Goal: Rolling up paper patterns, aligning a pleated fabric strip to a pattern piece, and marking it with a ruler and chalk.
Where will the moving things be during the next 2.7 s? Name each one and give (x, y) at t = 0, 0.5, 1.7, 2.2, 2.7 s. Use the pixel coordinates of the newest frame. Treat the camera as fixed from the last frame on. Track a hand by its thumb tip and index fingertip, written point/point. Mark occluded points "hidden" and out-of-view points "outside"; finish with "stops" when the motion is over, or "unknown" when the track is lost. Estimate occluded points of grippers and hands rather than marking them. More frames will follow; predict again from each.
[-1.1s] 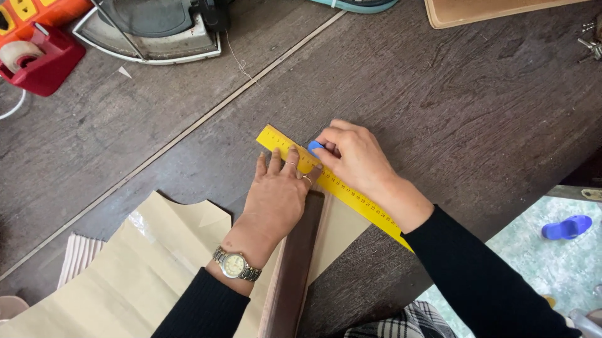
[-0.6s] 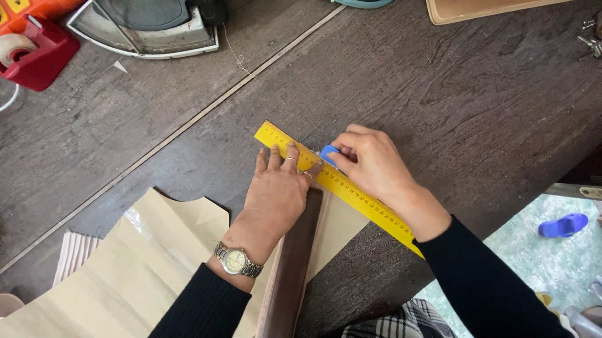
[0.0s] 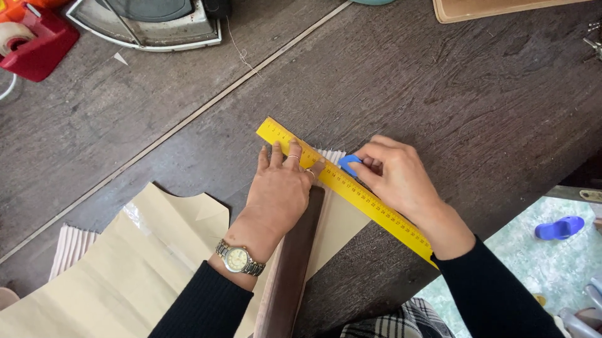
yellow ruler: (350, 191) (348, 190) (406, 162) (405, 134) (405, 134)
blue tailor's chalk: (351, 165) (324, 149) (396, 160) (338, 163) (336, 153)
left hand: (308, 182)/(313, 175) (306, 182)/(314, 175) (276, 108)/(282, 94) (242, 228)/(247, 217) (279, 183)/(294, 164)
right hand: (357, 166)/(353, 164) (328, 150)/(326, 149) (400, 166)/(406, 158) (344, 161)/(344, 164) (339, 149)/(337, 154)

